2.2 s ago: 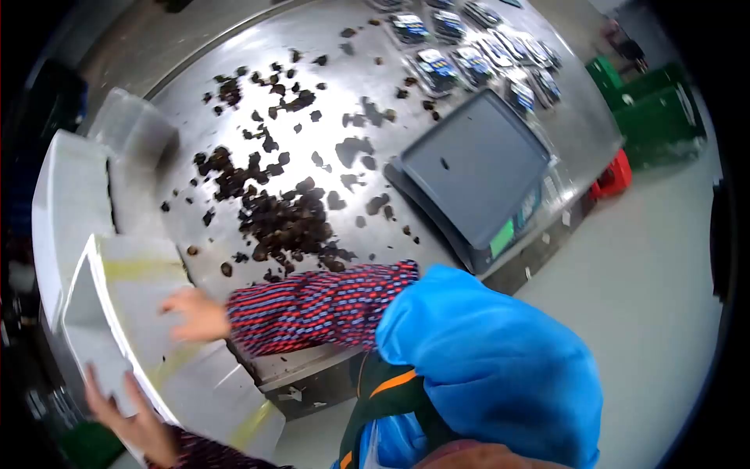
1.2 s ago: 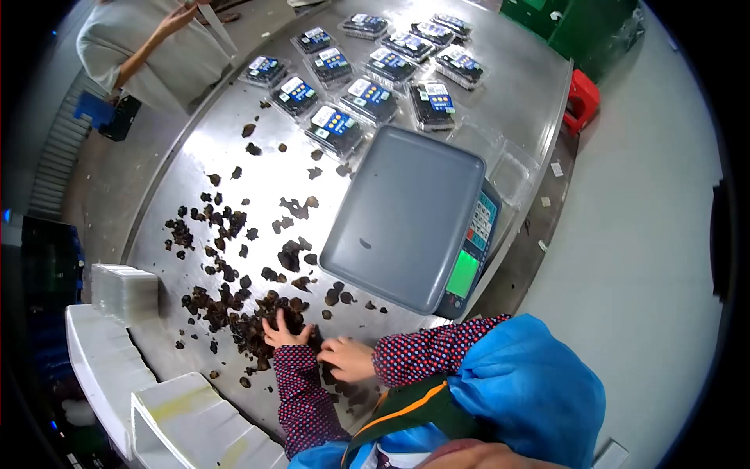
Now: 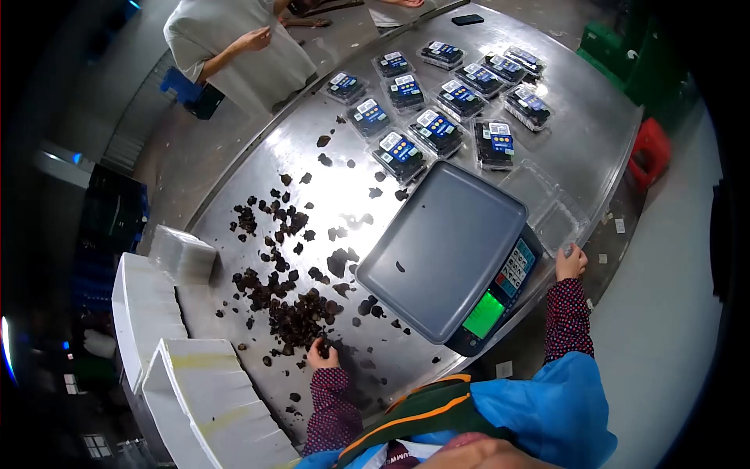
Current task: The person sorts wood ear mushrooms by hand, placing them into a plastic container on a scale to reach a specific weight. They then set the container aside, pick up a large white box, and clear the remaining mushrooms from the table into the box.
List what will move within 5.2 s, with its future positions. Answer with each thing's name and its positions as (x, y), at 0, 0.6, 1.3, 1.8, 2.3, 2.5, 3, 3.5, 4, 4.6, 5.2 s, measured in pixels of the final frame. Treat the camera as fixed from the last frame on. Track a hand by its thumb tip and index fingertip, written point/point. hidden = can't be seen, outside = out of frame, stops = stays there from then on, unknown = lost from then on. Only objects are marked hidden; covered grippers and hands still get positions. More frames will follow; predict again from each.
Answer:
left hand: (329, 347)/(317, 338) (331, 350)/(318, 345) (326, 355)/(317, 351) (310, 350)/(308, 349) (141, 431)/(134, 435) (184, 415)/(166, 413) (371, 379)/(334, 370) (360, 380)/(338, 373) (355, 384)/(339, 377) (356, 384)/(341, 377) (350, 386)/(339, 377)

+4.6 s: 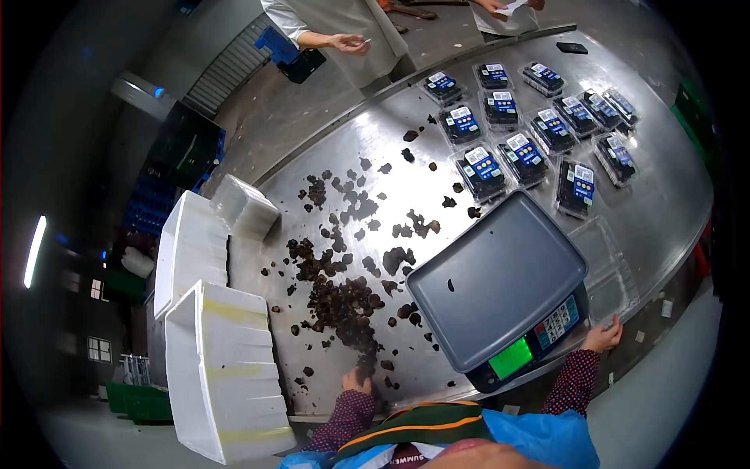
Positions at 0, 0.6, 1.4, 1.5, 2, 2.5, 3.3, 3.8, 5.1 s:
right hand: (606, 329)/(615, 317) (603, 328)/(616, 319) (613, 315)/(629, 313) (628, 306)/(638, 306) (606, 334)/(609, 336) stops

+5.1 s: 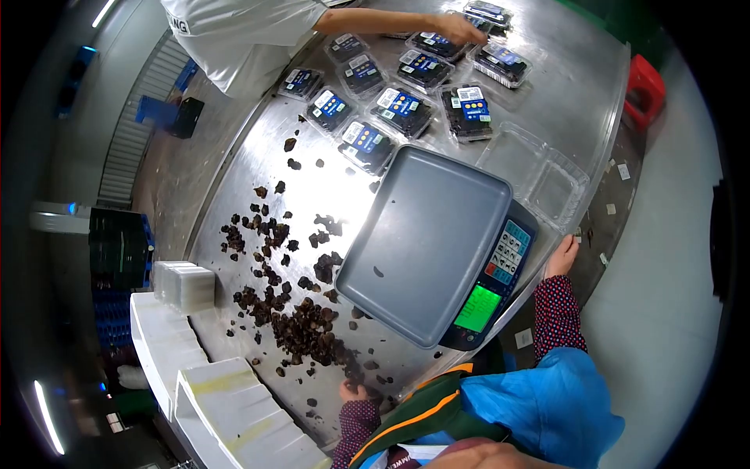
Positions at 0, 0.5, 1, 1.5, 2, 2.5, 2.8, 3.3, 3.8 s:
pile of wood ear mushrooms: (308, 332) (308, 332) (308, 332) (308, 332) (308, 332) (308, 332) (302, 321) (289, 352) (289, 352)
handful of wood ear mushrooms: hidden hidden hidden hidden hidden (278, 297) (272, 306) (229, 341) (209, 452)
left hand: (359, 385)/(348, 381) (358, 385)/(349, 381) (307, 364)/(288, 364) (269, 341)/(249, 343) (231, 286)/(222, 279) (258, 302)/(254, 293) (269, 324)/(247, 304) (227, 355)/(214, 339) (206, 444)/(192, 440)

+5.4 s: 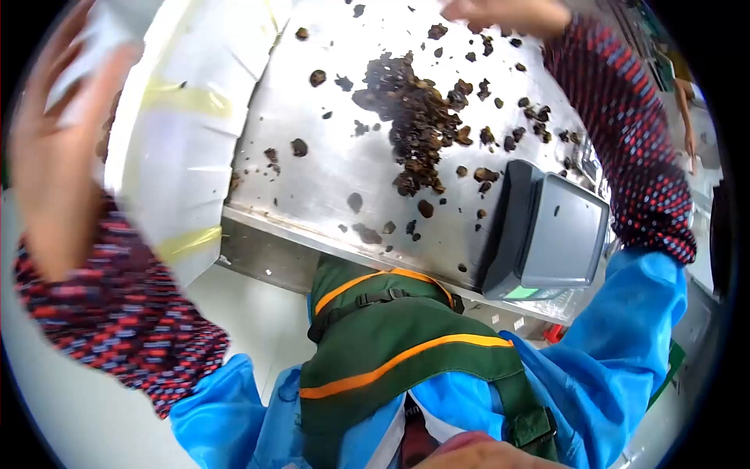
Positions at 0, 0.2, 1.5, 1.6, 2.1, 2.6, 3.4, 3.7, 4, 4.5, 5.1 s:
gray digital scale: (548, 232) (548, 232) (548, 232) (548, 232) (548, 232) (548, 232) (548, 232) (548, 232) (555, 226) (577, 234) (607, 233)
pile of wood ear mushrooms: (412, 115) (430, 116) (455, 139) (455, 139) (417, 135) (407, 146) (406, 94) (408, 91) (401, 91) (380, 95) (380, 95)
left hand: (121, 53)/(103, 13) (433, 120)/(439, 87) unknown
right hand: (467, 30)/(443, 3) (565, 132)/(566, 110) (256, 5)/outside (310, 9)/outside (452, 147)/(450, 131) (437, 150)/(450, 141) (424, 128)/(450, 99) (490, 243)/(495, 240) (491, 266)/(492, 264) (544, 283)/(537, 275) (575, 294)/(567, 282)

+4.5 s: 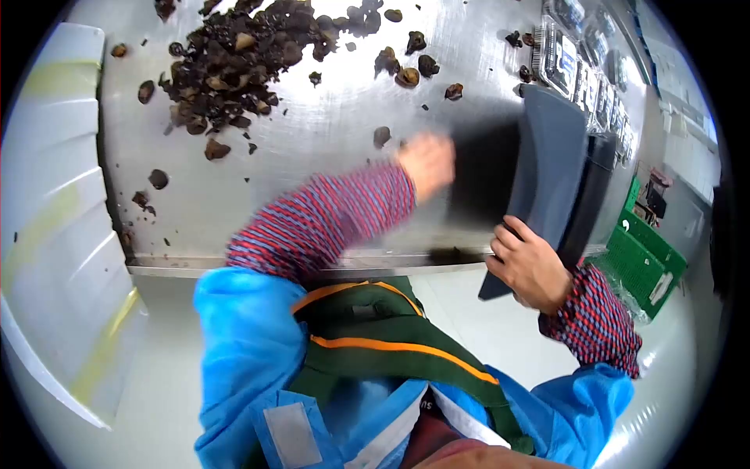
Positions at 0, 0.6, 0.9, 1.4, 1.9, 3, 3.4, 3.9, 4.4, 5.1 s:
white foam box with yellow tape: (59, 229) (59, 229) (59, 229) (59, 229) (59, 229) (59, 229) (59, 229) (59, 229) (34, 230) (28, 237)
gray digital scale: (553, 188) (591, 199) (582, 191) (529, 150) (518, 186) stops
pile of wood ear mushrooms: (234, 68) (234, 68) (234, 68) (242, 50) (268, 20) (221, 83) (139, 147) (218, 114) (133, 162) (133, 162)
left hand: (425, 172)/(440, 159) (462, 43)/(455, 20) (532, 96)/(531, 57) (320, 51)/(277, 3) (190, 39)/(174, 21) (114, 91)/(110, 66) unknown
right hand: (508, 267)/(498, 255) (555, 281)/(543, 265) (550, 282)/(540, 271) (431, 229)/(437, 224) outside (261, 27)/(259, 20) (67, 181)/(67, 191) (199, 153)/(215, 109) unknown

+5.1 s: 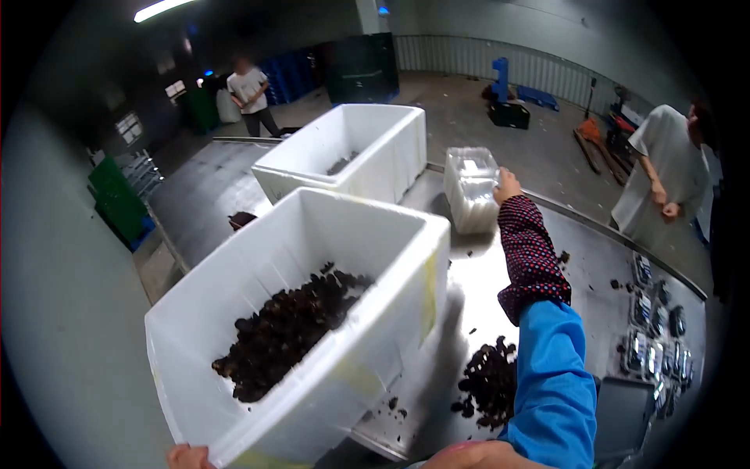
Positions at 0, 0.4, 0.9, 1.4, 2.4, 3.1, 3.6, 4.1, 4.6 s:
white foam box with yellow tape: (299, 328) (302, 324) (291, 345) (314, 378) (305, 287) (305, 287) (305, 287) (317, 294) (316, 334)
stack of clear plastic containers: (472, 188) (469, 183) (465, 173) stops
pile of wood ear mushrooms: (489, 381) (489, 381) (489, 381) (495, 390) (495, 364) stops
handful of wood ear mushrooms: hidden hidden hidden hidden (525, 397) (535, 208) (335, 128) hidden hidden
left hand: (204, 460)/(203, 449) (214, 462)/(210, 452) outside outside (525, 416)/(532, 380) (524, 244)/(545, 193) (324, 139)/(317, 118) (272, 206)/(272, 199) (179, 314)/(158, 290)
right hand: (495, 192)/(500, 172) (471, 223)/(477, 207) (440, 326)/(443, 316) (507, 339)/(509, 324) (537, 380)/(528, 381) (552, 200)/(535, 189) (358, 112)/(373, 113) (455, 291)/(454, 278) (416, 379)/(413, 375)

